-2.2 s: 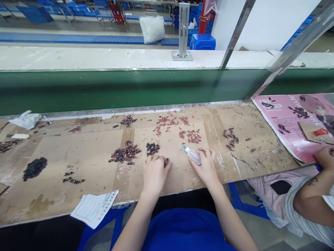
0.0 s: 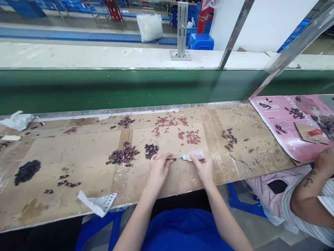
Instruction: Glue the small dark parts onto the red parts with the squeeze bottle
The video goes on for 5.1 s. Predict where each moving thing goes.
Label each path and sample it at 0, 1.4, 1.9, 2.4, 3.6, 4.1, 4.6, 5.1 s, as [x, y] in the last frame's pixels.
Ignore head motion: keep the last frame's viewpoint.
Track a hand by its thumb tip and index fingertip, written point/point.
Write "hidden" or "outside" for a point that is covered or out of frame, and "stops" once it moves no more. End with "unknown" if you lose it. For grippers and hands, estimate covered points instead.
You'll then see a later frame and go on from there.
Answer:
small dark part: [174, 160] [181, 170] [183, 165] [169, 157] [174, 172] [173, 172] [175, 168] [179, 166]
small red part: hidden [183, 169] [185, 163] [188, 161] [176, 172] [175, 172] [177, 168] [181, 166]
left hand: [170, 159]/[173, 157] [183, 171]/[184, 171] [184, 166]/[183, 168] [171, 158]/[170, 156] [174, 174]/[175, 172] [175, 174]/[175, 171] [178, 171]/[176, 170] [178, 169]/[179, 168]
right hand: [190, 154]/[190, 156] [182, 171]/[182, 171] [181, 171]/[179, 163] [188, 162]/[186, 163] [184, 174]/[173, 174] [181, 175]/[172, 177] [181, 173]/[173, 176] [181, 168]/[181, 164]

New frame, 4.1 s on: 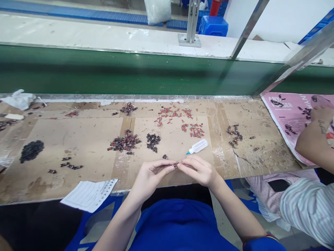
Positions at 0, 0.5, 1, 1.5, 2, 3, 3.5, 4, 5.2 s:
small squeeze glue bottle with teal tip: [198, 146] [198, 146] [198, 146] [198, 146] [198, 147] [196, 149] [192, 148] [193, 148] [195, 155]
small dark part: [175, 165] [177, 161] [181, 159] [216, 144] hidden hidden hidden hidden hidden
small red part: [177, 165] [179, 161] [184, 159] [218, 145] hidden hidden hidden hidden hidden
left hand: [178, 167]/[178, 164] [180, 164]/[178, 162] [180, 162]/[182, 161] [172, 156]/[174, 149] [159, 160]/[172, 159] [171, 152]/[173, 148] [172, 151]/[173, 147] [172, 151]/[173, 148] [166, 151]/[169, 148]
right hand: [183, 168]/[174, 169] [183, 166]/[175, 168] [183, 162]/[184, 157] [217, 147]/[216, 145] [197, 151]/[196, 143] [193, 146]/[193, 149] [189, 145]/[190, 148] [190, 145]/[190, 148] [200, 145]/[205, 142]

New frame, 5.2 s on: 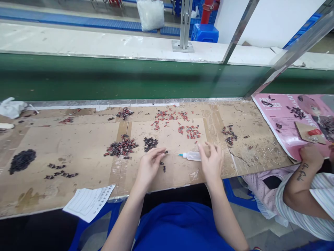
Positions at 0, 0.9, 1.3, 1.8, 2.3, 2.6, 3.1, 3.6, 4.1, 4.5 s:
small squeeze glue bottle with teal tip: [192, 156] [192, 156] [192, 156] [192, 156] [192, 156] [192, 156] [193, 155] [205, 150] [193, 154] [190, 154]
small dark part: [166, 152] [174, 151] [175, 152] [176, 152] [178, 153] [216, 141] hidden hidden hidden hidden
small red part: hidden [180, 146] [178, 151] [178, 152] [180, 152] [218, 140] hidden hidden hidden hidden
small dark part: hidden hidden hidden hidden hidden [161, 163] [167, 160] [174, 156] stops
left hand: [163, 153]/[166, 150] [172, 154]/[174, 153] [173, 155]/[175, 154] [177, 155]/[176, 154] [181, 155]/[179, 154] [164, 149]/[164, 142] [158, 161]/[170, 159] [170, 159]/[175, 159] [170, 159]/[173, 158] [171, 158]/[173, 156]
right hand: [196, 146]/[202, 143] [185, 146]/[180, 146] [179, 151]/[177, 152] [178, 153]/[177, 153] [181, 154]/[178, 154] [218, 141]/[218, 138] [191, 160]/[192, 151] [203, 149]/[201, 149] [189, 153]/[189, 156] [186, 153]/[186, 156]

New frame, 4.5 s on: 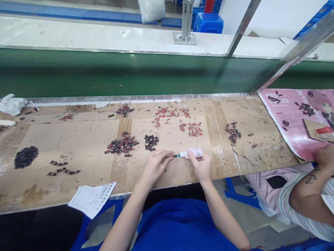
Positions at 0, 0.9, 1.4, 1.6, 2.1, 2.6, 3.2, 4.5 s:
small squeeze glue bottle with teal tip: [192, 153] [192, 153] [195, 150] [203, 150] stops
small dark part: [174, 156] [175, 156] [168, 152] [167, 152] [170, 151] [176, 148] [176, 148] [178, 153]
small red part: hidden hidden hidden hidden [190, 129] [178, 145] [179, 146] [181, 153]
left hand: [172, 156]/[174, 155] [172, 155]/[174, 156] [165, 153]/[168, 153] [163, 154]/[168, 154] [167, 154]/[170, 152] [178, 150]/[178, 148] [178, 152]/[178, 150] [179, 156]/[182, 154]
right hand: [188, 152]/[188, 155] [189, 151]/[189, 154] [196, 147]/[205, 140] [193, 134]/[194, 132] [189, 132]/[189, 132] [178, 145]/[180, 146] [178, 146]/[180, 147] [180, 154]/[182, 154]

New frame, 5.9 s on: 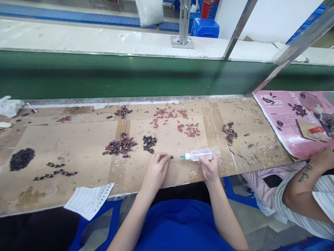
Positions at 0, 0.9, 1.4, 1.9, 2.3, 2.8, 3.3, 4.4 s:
small squeeze glue bottle with teal tip: [199, 155] [190, 154] [191, 154] [191, 154] [192, 154] [196, 153] stops
small dark part: [171, 158] [172, 157] [172, 156] [172, 157] [162, 153] [167, 157] [168, 154] [144, 162]
small red part: hidden hidden hidden hidden hidden hidden [197, 131] [155, 146]
left hand: [168, 159]/[172, 157] [169, 159]/[171, 155] [169, 159]/[170, 155] [170, 159]/[170, 156] [161, 155]/[163, 151] [170, 159]/[167, 157] [171, 157]/[169, 154] [146, 163]/[146, 161]
right hand: [198, 155]/[198, 151] [187, 152]/[188, 156] [188, 152]/[188, 156] [189, 152]/[189, 156] [197, 146]/[203, 141] [198, 134]/[196, 134] [200, 132]/[196, 133] [156, 148]/[155, 149]

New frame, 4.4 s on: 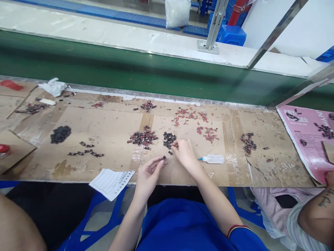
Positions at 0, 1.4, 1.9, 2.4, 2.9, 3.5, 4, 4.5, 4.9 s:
small dark part: [164, 158] [172, 158] [175, 161] [183, 162] [183, 161] [196, 155] hidden hidden hidden
small red part: [172, 145] [174, 157] [177, 161] [185, 161] [185, 160] [199, 155] hidden hidden hidden
handful of small dark parts: [87, 151] [87, 151] [87, 151] [87, 151] [87, 151] [87, 151] [85, 147] [126, 150] [155, 151]
left hand: [166, 160]/[164, 158] [172, 163]/[173, 157] [174, 167]/[175, 161] [184, 165]/[179, 158] [184, 164]/[180, 157] [186, 158]/[177, 141] [114, 141]/[93, 138] [92, 144]/[95, 153] [182, 144]/[179, 153]
right hand: [172, 147]/[171, 147] [175, 159]/[170, 159] [177, 163]/[174, 163] [185, 164]/[184, 160] [185, 164]/[183, 161] [202, 156]/[203, 154] [207, 162]/[210, 145] [206, 162]/[205, 152] [215, 157]/[214, 149]

